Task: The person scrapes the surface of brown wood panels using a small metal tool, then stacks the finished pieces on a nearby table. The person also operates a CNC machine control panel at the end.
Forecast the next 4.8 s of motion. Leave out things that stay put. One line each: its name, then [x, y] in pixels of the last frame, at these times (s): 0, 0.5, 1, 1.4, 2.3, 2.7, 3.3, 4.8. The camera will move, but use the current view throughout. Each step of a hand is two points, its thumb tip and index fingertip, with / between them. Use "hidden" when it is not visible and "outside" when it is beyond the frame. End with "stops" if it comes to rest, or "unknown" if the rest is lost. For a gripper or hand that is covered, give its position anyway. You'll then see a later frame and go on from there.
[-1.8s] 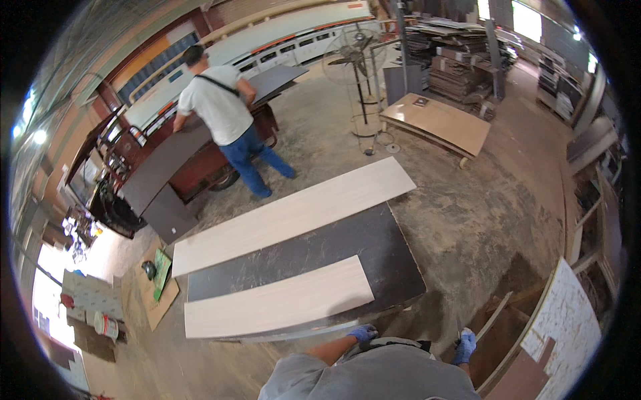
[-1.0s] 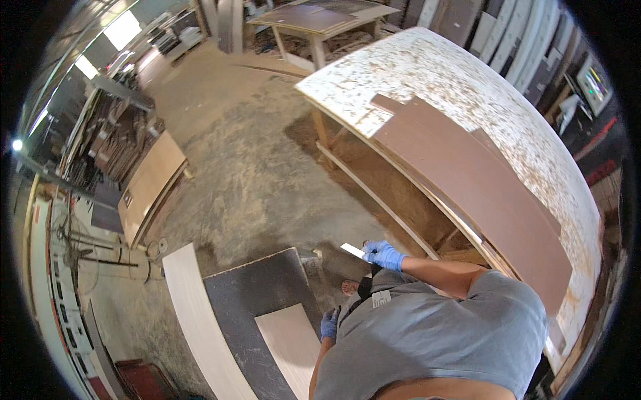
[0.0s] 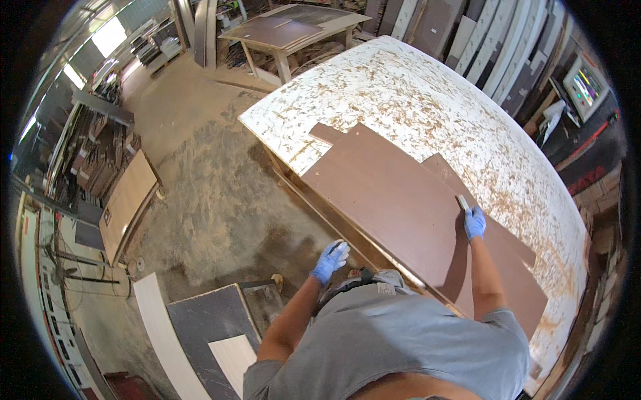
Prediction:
small metal scraper: [463, 203] [460, 202] [432, 199] [384, 160] [388, 165] [449, 208] [442, 199] [244, 103]
large brown wood panel: [416, 218] [411, 212] [391, 222] [383, 221] [395, 222] [431, 239] [409, 223] [233, 126]
left hand: [341, 248]/[342, 242] [371, 238]/[382, 247] [337, 237]/[350, 237] [333, 238]/[344, 242] [331, 242]/[341, 241] [343, 256]/[355, 257] [329, 233]/[343, 237] [220, 181]/[236, 176]
right hand: [468, 210]/[471, 211] [467, 207]/[470, 211] [440, 205]/[443, 207] [392, 164]/[394, 167] [396, 162]/[398, 162] [453, 217]/[456, 220] [444, 208]/[445, 214] [245, 104]/[253, 105]

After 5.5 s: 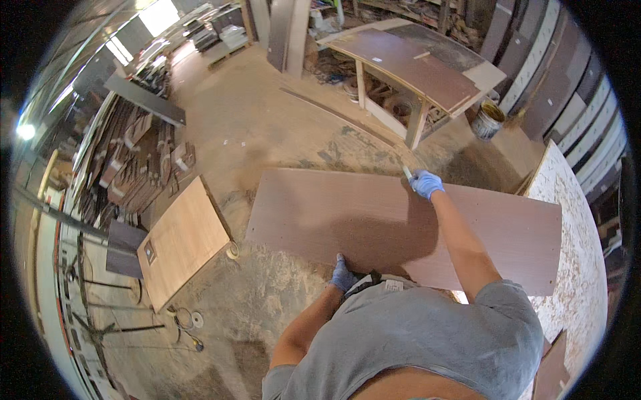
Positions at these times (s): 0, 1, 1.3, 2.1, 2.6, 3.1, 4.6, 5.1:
small metal scraper: [408, 173] [414, 79] [417, 74] [414, 90] [398, 124] [396, 149] [469, 88] [465, 96]
large brown wood panel: [396, 228] [386, 98] [388, 85] [396, 74] [411, 86] [415, 81] [409, 91] [410, 89]
left hand: [339, 252]/[358, 252] [353, 106]/[363, 109] [358, 91]/[367, 96] [375, 83]/[376, 92] [384, 82]/[385, 90] [410, 94]/[408, 102] [407, 100]/[407, 106] [407, 99]/[409, 104]
right hand: [410, 178]/[415, 179] [413, 82]/[419, 86] [417, 73]/[421, 78] [412, 92]/[414, 93] [392, 121]/[390, 127] [403, 149]/[398, 151] [472, 88]/[474, 93] [465, 94]/[468, 100]

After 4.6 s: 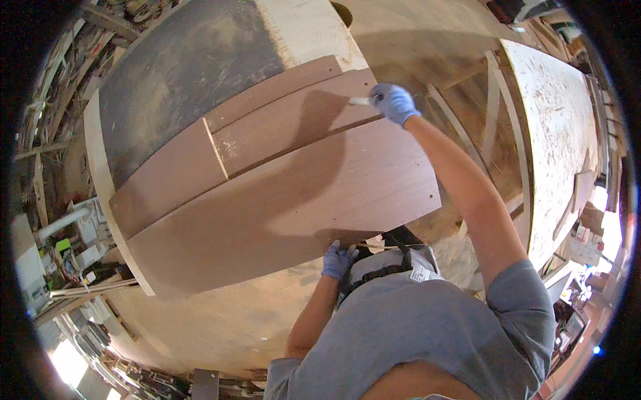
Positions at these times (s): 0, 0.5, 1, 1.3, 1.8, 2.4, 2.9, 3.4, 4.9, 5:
small metal scraper: [360, 101] [367, 120] [377, 116] [287, 140] [272, 152] [415, 101] [384, 110] [422, 155] [527, 265] [530, 264]
large brown wood panel: [295, 208] [292, 206] [283, 214] [280, 212] [279, 212] [297, 205] [298, 206] [330, 200] [570, 300] [570, 300]
left hand: [338, 240]/[343, 238] [343, 247]/[345, 238] [340, 240]/[344, 237] [347, 244]/[347, 236] [344, 239]/[347, 236] [336, 239]/[343, 237] [332, 239]/[340, 237] [331, 236]/[331, 234] [456, 174]/[455, 157] [460, 176]/[458, 158]
right hand: [368, 99]/[374, 97] [369, 121]/[377, 119] [380, 114]/[384, 114] [294, 134]/[298, 131] [276, 145]/[280, 145] [420, 101]/[425, 100] [393, 106]/[391, 105] [433, 161]/[433, 158] [523, 269]/[521, 266] [526, 268]/[524, 266]

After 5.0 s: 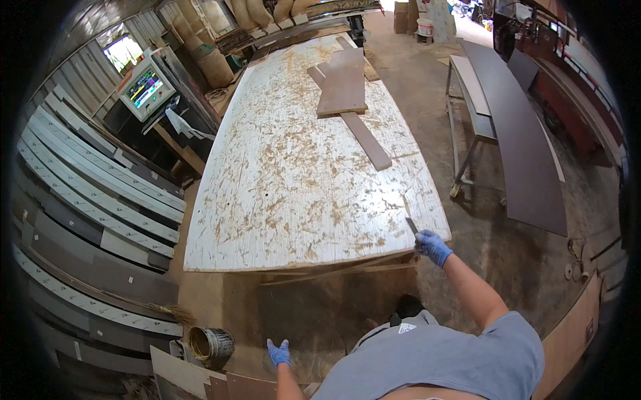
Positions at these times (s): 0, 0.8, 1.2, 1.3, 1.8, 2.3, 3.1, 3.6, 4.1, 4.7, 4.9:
small metal scraper: [412, 226] hidden hidden hidden hidden hidden [369, 283] [362, 241] [362, 263] [360, 176] [390, 136]
medium brown wood panel: [343, 83] [343, 83] [343, 83] [343, 83] [343, 83] [343, 83] [342, 220] [340, 221] [343, 268] [346, 263] [346, 258]
left hand: [283, 343]/[270, 341] [374, 328]/[375, 330] [382, 342]/[381, 346] [381, 340]/[381, 344] [384, 333]/[383, 338] [379, 333]/[378, 334] [358, 311]/[357, 308] [349, 337]/[352, 332] [336, 383]/[335, 374] [337, 375]/[339, 367] [341, 365]/[342, 356]
right hand: [414, 238]/[414, 238] [345, 155]/[343, 162] [315, 211]/[314, 219] [315, 217]/[314, 225] [320, 239]/[318, 247] [322, 274]/[320, 282] [378, 277]/[379, 279] [374, 235]/[375, 238] [372, 256]/[371, 253] [372, 177]/[377, 177] [393, 140]/[397, 141]

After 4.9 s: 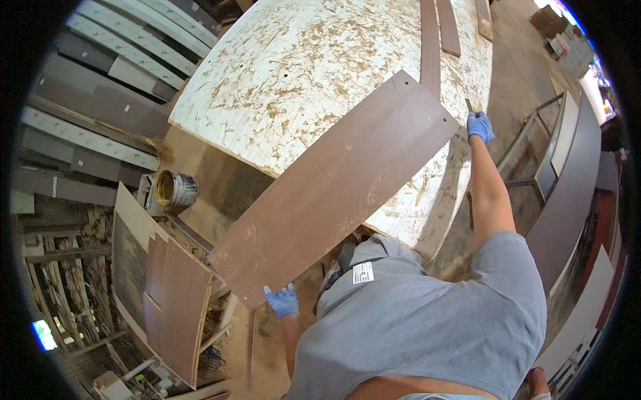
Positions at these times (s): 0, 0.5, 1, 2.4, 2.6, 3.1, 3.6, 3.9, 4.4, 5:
small metal scraper: [469, 106] [436, 97] [348, 104] [174, 240] [168, 245] [157, 247] [157, 235] [158, 246] [152, 255] [239, 283]
large brown wood panel: [182, 310] [182, 310] [182, 310] [182, 310] [182, 310] [189, 319] [180, 318] [178, 319] [175, 315] [171, 317]
medium brown wood panel: [335, 185] [316, 201] [253, 221] [150, 294] [152, 292] [154, 298] [154, 286] [152, 293] [147, 302] hidden
left hand: [264, 288]/[272, 277] [266, 273]/[268, 265] [222, 296]/[227, 286] [169, 266]/[175, 270] [172, 281]/[180, 288] [240, 271]/[249, 265] [229, 269]/[234, 263] [215, 257]/[217, 251] [203, 260]/[206, 255] [268, 227]/[265, 225]
right hand: [468, 113]/[471, 115] [447, 99]/[448, 105] [357, 106]/[360, 111] [174, 238]/[177, 238] [172, 245]/[175, 245] [156, 244]/[158, 243] [155, 231]/[157, 230] [157, 241]/[157, 239] [154, 256]/[155, 254] [232, 277]/[231, 277]

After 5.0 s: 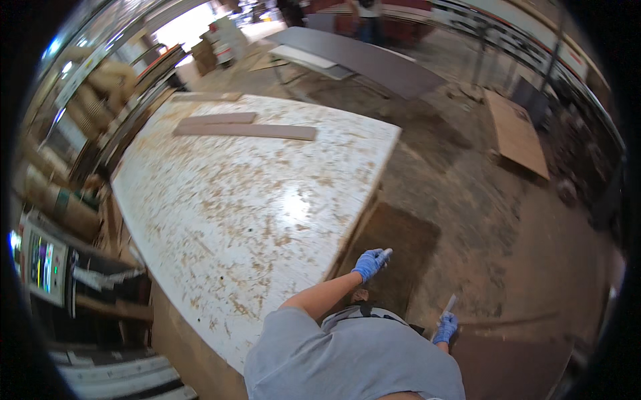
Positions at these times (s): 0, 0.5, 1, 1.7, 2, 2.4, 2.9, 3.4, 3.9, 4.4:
small metal scraper: [450, 304] [388, 234] [372, 203] [396, 217] [419, 220] [409, 196] [351, 128] [252, 110] [264, 124] [354, 165]
long narrow brown wood strip: [245, 131] [245, 131] [245, 131] [245, 131] [245, 131] [238, 131] [242, 140] [248, 157] [253, 156] [225, 140]
short narrow brown wood strip: [218, 119] [218, 119] [218, 119] [218, 119] [218, 119] [218, 119] [218, 119] [220, 121] [231, 123] [277, 160]
left hand: [390, 252]/[388, 261] [206, 279]/[196, 286] outside [247, 189]/[225, 178] [309, 164]/[300, 146] [306, 152]/[306, 132] [343, 167]/[338, 147] [276, 157]/[265, 153] [272, 152]/[260, 151] [308, 172]/[294, 179]
right hand: [445, 314]/[445, 315] [392, 240]/[393, 240] [380, 207]/[383, 209] [403, 222]/[404, 225] [424, 225]/[425, 226] [412, 200]/[414, 202] [358, 132]/[357, 133] [255, 126]/[257, 112] [266, 138]/[269, 124] [356, 183]/[360, 169]

